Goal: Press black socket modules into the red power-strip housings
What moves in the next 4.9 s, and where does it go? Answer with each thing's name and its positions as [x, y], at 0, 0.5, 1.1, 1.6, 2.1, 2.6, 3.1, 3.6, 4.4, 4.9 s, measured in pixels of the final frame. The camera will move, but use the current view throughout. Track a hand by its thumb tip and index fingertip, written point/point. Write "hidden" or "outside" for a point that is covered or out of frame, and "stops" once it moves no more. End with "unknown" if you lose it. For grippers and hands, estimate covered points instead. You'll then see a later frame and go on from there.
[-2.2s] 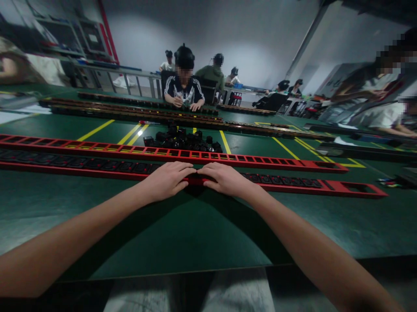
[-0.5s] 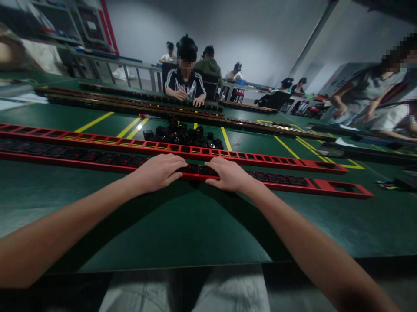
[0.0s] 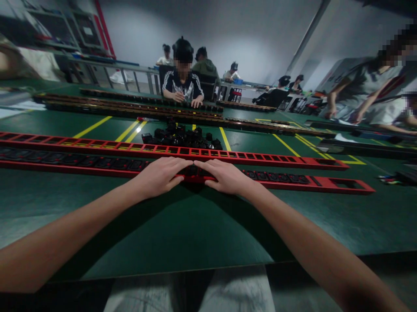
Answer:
left hand: [184, 177]/[192, 164] [183, 178]/[191, 169] [184, 179]/[191, 170] [184, 179]/[189, 169] [176, 176]/[183, 168] [180, 180]/[187, 169] [181, 177]/[190, 165] [181, 177]/[191, 164] [183, 177]/[191, 168] [183, 179]/[192, 168]
right hand: [205, 182]/[193, 163] [204, 181]/[194, 170] [203, 183]/[195, 170] [214, 186]/[207, 168] [208, 183]/[205, 169] [202, 182]/[196, 163] [202, 182]/[194, 170] [202, 181]/[195, 170] [203, 181]/[194, 170] [209, 181]/[201, 173]

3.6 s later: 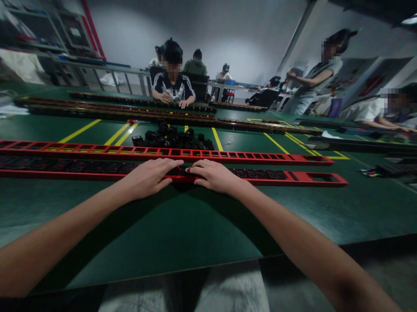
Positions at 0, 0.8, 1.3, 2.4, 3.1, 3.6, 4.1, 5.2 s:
left hand: [172, 178]/[182, 164] [175, 178]/[183, 169] [175, 179]/[184, 168] [190, 179]/[192, 174] [191, 181]/[194, 169] [183, 175]/[186, 163] [186, 176]/[194, 165] [188, 176]/[196, 165]
right hand: [193, 181]/[186, 171] [194, 181]/[185, 170] [201, 181]/[192, 173] [201, 181]/[194, 175] [219, 187]/[205, 167] [210, 180]/[205, 168] [209, 179]/[199, 169] [209, 178]/[200, 169]

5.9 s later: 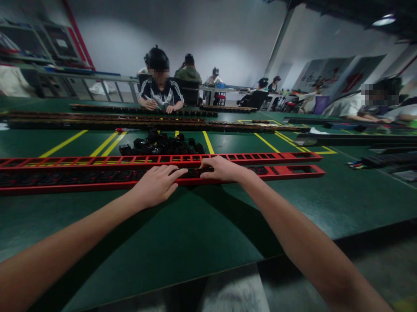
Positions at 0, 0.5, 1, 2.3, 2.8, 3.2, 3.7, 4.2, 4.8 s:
right hand: [201, 177]/[201, 172] [200, 174]/[198, 171] [201, 174]/[197, 175] [207, 171]/[214, 173] [207, 170]/[214, 174] [216, 168]/[223, 171] [216, 170]/[228, 175] [216, 171]/[226, 175] [224, 169]/[238, 173]

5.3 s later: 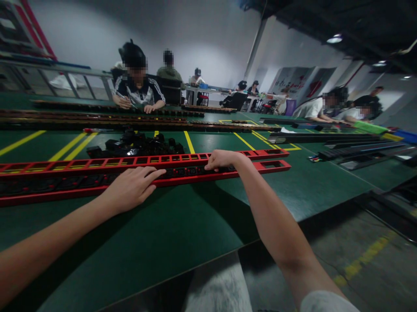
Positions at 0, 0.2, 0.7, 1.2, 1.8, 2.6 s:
right hand: [205, 169]/[216, 171] [205, 167]/[218, 171] [205, 165]/[220, 170] [214, 166]/[227, 170] [217, 168]/[228, 169] [222, 169]/[234, 168]

